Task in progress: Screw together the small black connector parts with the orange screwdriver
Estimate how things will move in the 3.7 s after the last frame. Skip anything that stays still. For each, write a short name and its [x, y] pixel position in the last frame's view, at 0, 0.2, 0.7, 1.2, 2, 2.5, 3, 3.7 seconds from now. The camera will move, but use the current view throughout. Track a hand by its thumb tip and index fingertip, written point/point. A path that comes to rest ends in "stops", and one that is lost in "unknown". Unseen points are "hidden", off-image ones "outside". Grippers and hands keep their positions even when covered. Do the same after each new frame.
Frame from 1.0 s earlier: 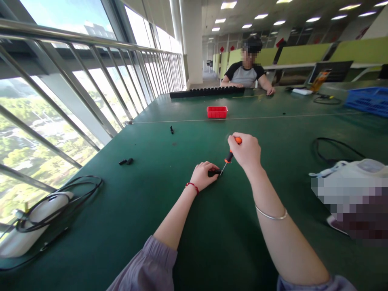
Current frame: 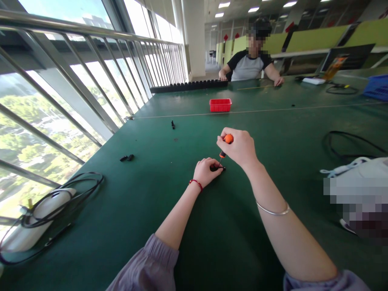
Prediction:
right hand: [219, 138]/[222, 143] [221, 138]/[224, 143] [222, 138]/[225, 141] [225, 143]/[223, 141] [219, 147]/[224, 145] [220, 142]/[225, 149] [219, 147]/[223, 144] [220, 148]/[223, 144]

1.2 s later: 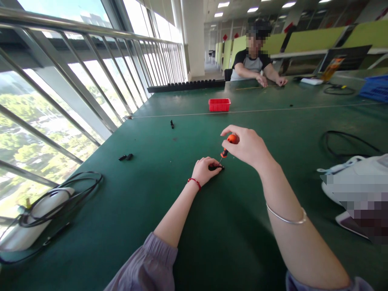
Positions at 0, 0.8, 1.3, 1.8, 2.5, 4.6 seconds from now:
orange and black screwdriver: [226, 151] [222, 152] [224, 153] [222, 152] [222, 152] [310, 112]
right hand: [223, 142]/[222, 140] [217, 146]/[222, 144] [218, 141]/[224, 148] [217, 146]/[222, 143] [218, 147]/[221, 143] [318, 109]/[303, 111]

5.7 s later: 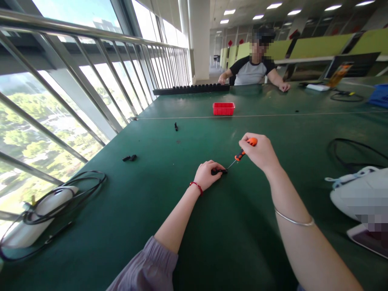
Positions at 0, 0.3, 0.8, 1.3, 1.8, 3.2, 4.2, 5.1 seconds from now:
orange and black screwdriver: [241, 155] [241, 156] [237, 154] [239, 157] [238, 156] [241, 158] [250, 157] [231, 167]
right hand: [240, 143]/[243, 149] [241, 143]/[243, 150] [236, 140]/[238, 148] [240, 138]/[238, 149] [240, 143]/[237, 144] [238, 144]/[239, 150] [246, 156]/[242, 162] [228, 176]/[228, 174]

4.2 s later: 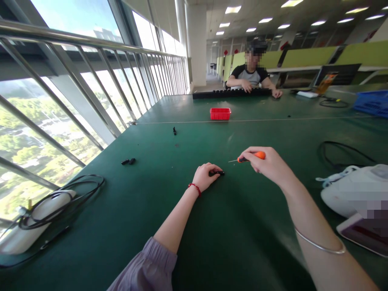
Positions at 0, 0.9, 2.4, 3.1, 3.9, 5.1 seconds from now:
orange and black screwdriver: [246, 158] [228, 169] [242, 195] hidden hidden [237, 192]
left hand: [219, 175]/[222, 172] [222, 178]/[222, 175] [216, 178]/[218, 177] stops
right hand: [241, 158]/[238, 163] [226, 178]/[225, 175] [240, 199]/[239, 198] unknown

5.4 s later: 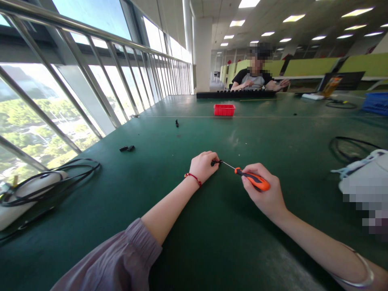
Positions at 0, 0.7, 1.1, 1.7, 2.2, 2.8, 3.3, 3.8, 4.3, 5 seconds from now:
orange and black screwdriver: [244, 174] [242, 174] [242, 176] [245, 172] [243, 173] [246, 171] [243, 167] [240, 170] [238, 165] [236, 169]
small black connector: [216, 162] [216, 163] [217, 163] [218, 163] [217, 164] [217, 162] [217, 161] [217, 161] [222, 161] [226, 173]
left hand: [216, 164]/[218, 164] [216, 164]/[218, 165] [217, 165]/[219, 165] [217, 165]/[219, 165] [217, 165]/[219, 165] [218, 164]/[219, 163] [217, 160]/[218, 160] [218, 160]/[218, 159] [223, 164]/[225, 159] [230, 177]/[231, 173]
right hand: [243, 179]/[243, 177] [242, 178]/[242, 178] [242, 178]/[248, 165] [243, 179]/[253, 161] [242, 177]/[246, 168] [247, 173]/[242, 173] [240, 173]/[236, 169] [238, 176]/[234, 173] [239, 175]/[233, 170] [235, 177]/[232, 174]

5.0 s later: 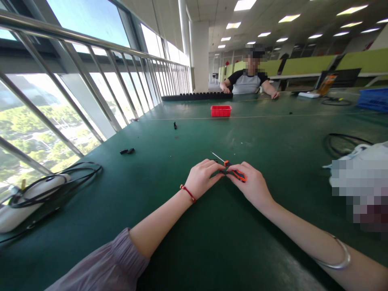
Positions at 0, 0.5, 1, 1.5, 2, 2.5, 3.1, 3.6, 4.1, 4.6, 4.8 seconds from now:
orange and black screwdriver: [230, 167] [234, 164] [233, 165] [232, 166] [229, 167] [228, 168] [227, 170] [228, 171] [227, 169] [235, 173] [237, 172]
small black connector: [221, 171] [212, 162] [167, 154] [130, 166] [130, 164] [130, 165] [129, 165] [129, 165] [130, 166] [208, 159] [217, 162]
left hand: [224, 175]/[225, 171] [212, 167]/[213, 166] [170, 158]/[170, 158] [135, 167]/[132, 166] [132, 165]/[130, 163] [134, 165]/[131, 164] [133, 165]/[131, 164] [133, 165]/[131, 164] [135, 166]/[132, 165] [209, 161]/[209, 161] [220, 163]/[221, 163]
right hand: [229, 175]/[227, 173] [233, 172]/[229, 167] [232, 174]/[228, 168] [231, 173]/[227, 169] [229, 173]/[224, 170] [229, 175]/[224, 172] [229, 177]/[223, 174] [229, 178]/[224, 175] [228, 178]/[223, 173] [233, 180]/[229, 175] [235, 180]/[232, 174]

